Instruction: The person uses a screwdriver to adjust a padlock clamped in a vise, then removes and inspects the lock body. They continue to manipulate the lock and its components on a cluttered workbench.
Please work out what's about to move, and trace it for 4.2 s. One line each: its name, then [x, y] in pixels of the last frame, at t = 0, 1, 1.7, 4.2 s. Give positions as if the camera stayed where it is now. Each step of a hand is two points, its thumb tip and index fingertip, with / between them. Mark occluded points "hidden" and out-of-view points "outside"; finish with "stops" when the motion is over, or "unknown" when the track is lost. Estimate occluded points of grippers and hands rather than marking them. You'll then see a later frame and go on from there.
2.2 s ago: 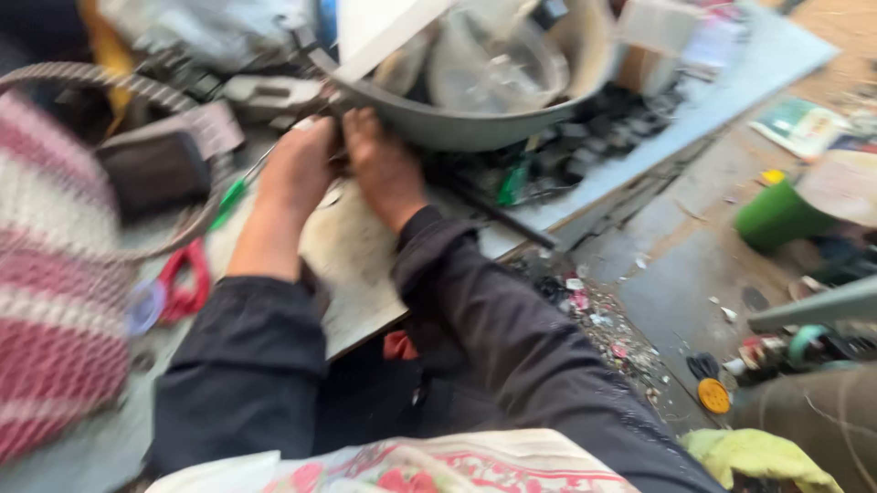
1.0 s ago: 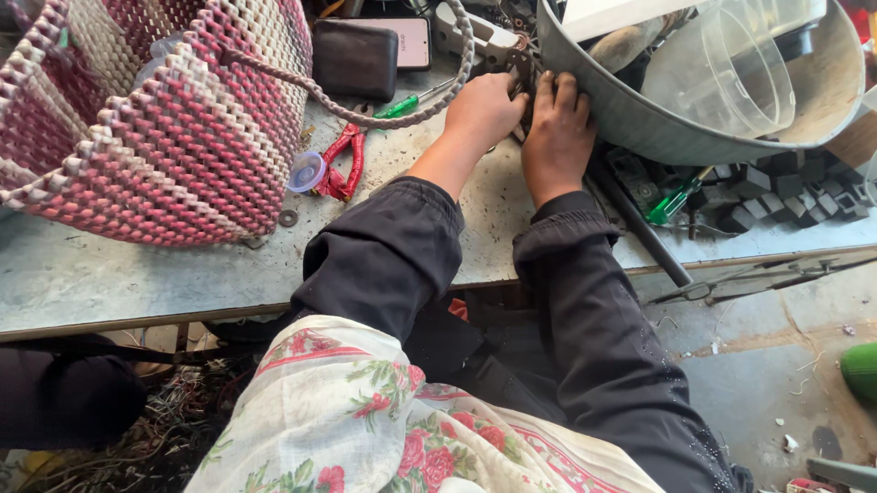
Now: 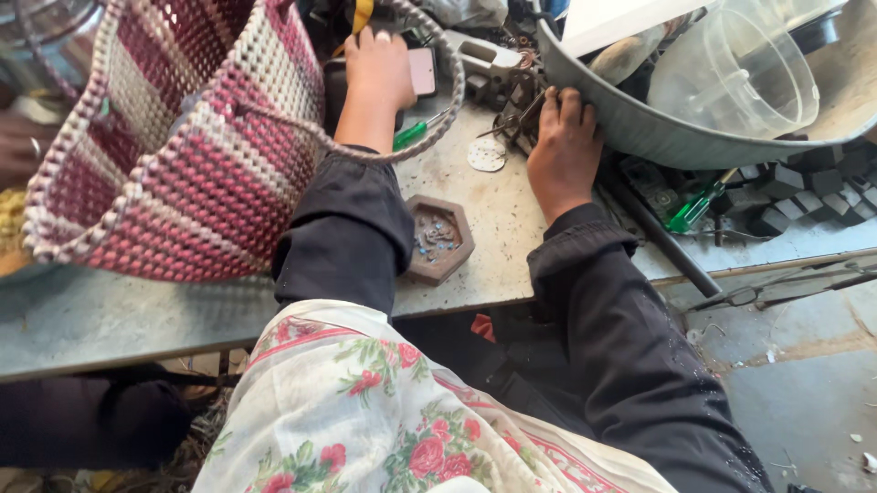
metal lock body: [523, 112] [517, 105] [512, 109] [542, 112]
left hand: [406, 90]/[394, 41] [431, 85]/[410, 30] [520, 130]/[514, 99] [527, 59]/[497, 46]
right hand: [549, 132]/[553, 90] [536, 133]/[543, 93] [537, 133]/[531, 94] [535, 145]/[561, 115]

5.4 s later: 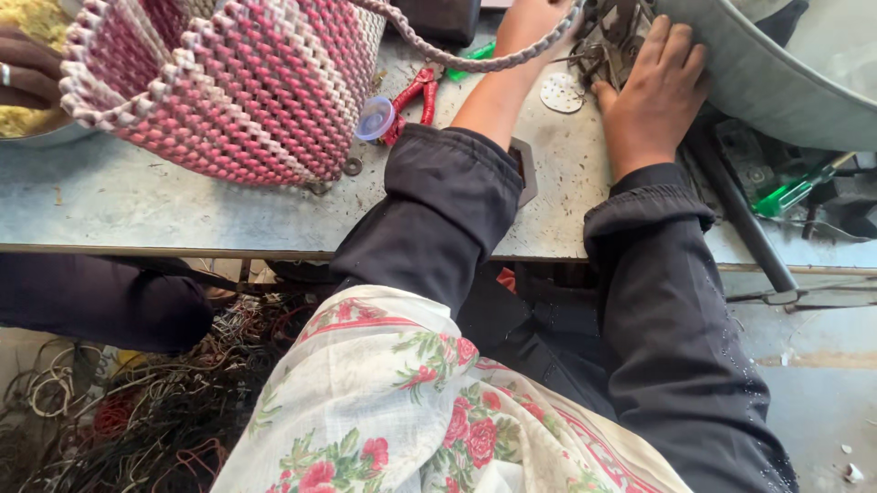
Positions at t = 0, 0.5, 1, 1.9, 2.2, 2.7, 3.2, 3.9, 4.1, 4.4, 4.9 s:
metal lock body: [610, 44] [619, 50] [609, 52] [616, 42] [604, 47] [607, 35] [597, 40] [602, 46] [622, 34] [628, 35] hidden
small dark lock piece: hidden hidden hidden hidden hidden hidden hidden hidden hidden [667, 70] [770, 270]
right hand: [597, 90]/[668, 24] [602, 87]/[674, 19] [602, 85]/[671, 23] [599, 82]/[671, 17] [597, 80]/[672, 15] [593, 84]/[661, 9] [590, 81]/outside [590, 77]/[652, 7] [596, 78]/[665, 11] [648, 50]/[684, 10] [773, 275]/[751, 242]

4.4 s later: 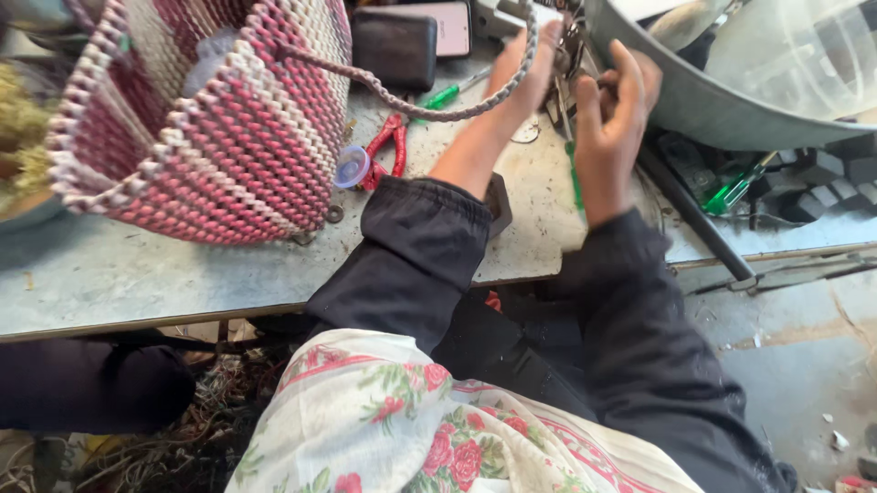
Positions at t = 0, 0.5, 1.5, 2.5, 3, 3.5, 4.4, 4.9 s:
metal lock body: [569, 71] hidden hidden hidden [551, 49] [551, 74] [532, 74] [525, 91]
small dark lock piece: [607, 99] [725, 262] hidden hidden hidden hidden hidden hidden
left hand: [557, 14]/[562, 39] [759, 276]/[794, 256] [600, 65]/[618, 86] [540, 43]/[538, 56] [55, 128]/[98, 135] [457, 56]/[446, 44] [530, 91]/[526, 78] [512, 99]/[511, 90]
right hand: [588, 83]/[612, 47] [729, 266]/[704, 239] outside [549, 61]/[554, 18] [554, 97]/[577, 34] [574, 80]/[580, 49] [550, 92]/[563, 48] [550, 94]/[563, 51]

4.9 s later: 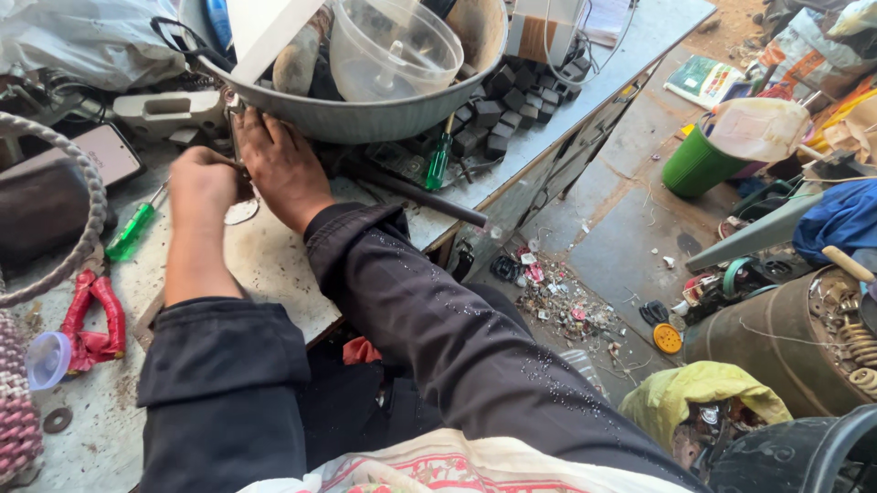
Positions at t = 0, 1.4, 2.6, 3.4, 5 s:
metal lock body: [237, 162] [242, 143] [247, 139] [244, 133] hidden
left hand: [233, 173]/[229, 165] [264, 149]/[243, 147] [261, 132]/[234, 117] [224, 150]/[218, 140] unknown
right hand: [258, 154]/[240, 114] [274, 146]/[239, 108] [278, 160]/[234, 94] [274, 155]/[243, 101] [632, 285]/[635, 275]

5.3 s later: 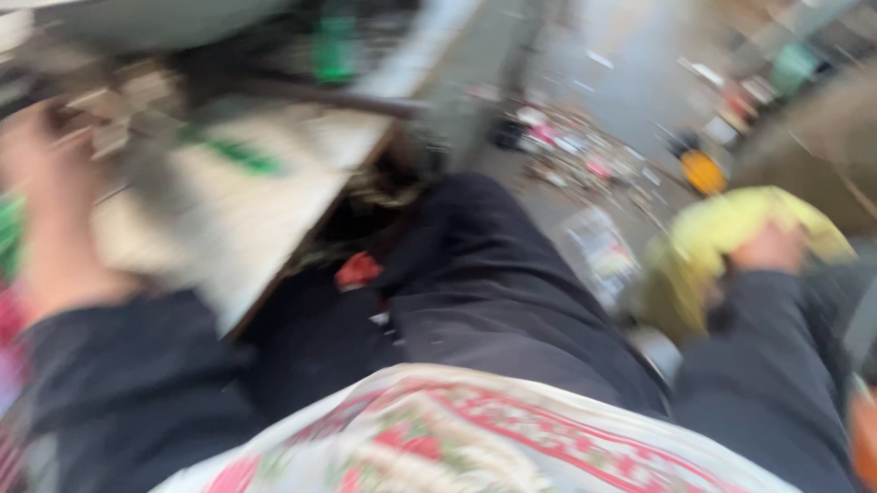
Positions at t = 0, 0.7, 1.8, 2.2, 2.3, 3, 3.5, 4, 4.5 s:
metal lock body: [134, 112] [117, 53] [119, 50] [135, 51] [135, 49] [109, 60] [111, 57] [108, 48] [108, 49]
green-handled screwdriver: [236, 151] [204, 112] [322, 106] [309, 34] [309, 38] [350, 58] stops
left hand: [98, 125]/[79, 96] [146, 80]/[41, 34] [157, 84]/[80, 53] [131, 89]/[100, 62] [132, 89]/[106, 66] [141, 78]/[113, 78] [143, 82]/[100, 73] [129, 85]/[70, 56] [135, 86]/[72, 60]
right hand: [738, 228]/[747, 221] [198, 143]/[180, 101] [319, 134]/[308, 102] [308, 53]/[298, 25] [301, 54]/[293, 29] [180, 101]/[66, 34] [171, 100]/[96, 69] [177, 111]/[120, 93] [166, 99]/[135, 95]

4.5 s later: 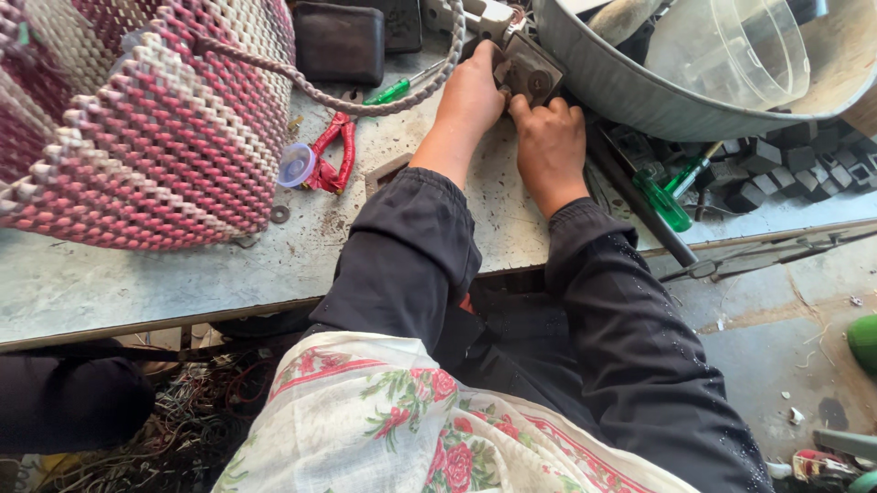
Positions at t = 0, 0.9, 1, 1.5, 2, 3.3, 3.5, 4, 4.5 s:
metal lock body: [528, 71] [532, 85] [531, 89] [545, 85] [543, 81] stops
left hand: [505, 94]/[496, 55] [503, 105]/[497, 87] [509, 99]/[503, 73] [559, 103]/[545, 74] [555, 94]/[542, 72] [539, 106]/[536, 94] [550, 106]/[527, 90] [552, 101]/[531, 88] [551, 96]/[527, 90]
right hand: [529, 121]/[516, 104] [525, 141]/[528, 134] [537, 138]/[538, 131] [545, 130]/[575, 74] [543, 123]/[571, 71] [530, 132]/[575, 73] [528, 133]/[575, 72] [534, 127]/[570, 74] [540, 122]/[570, 75]

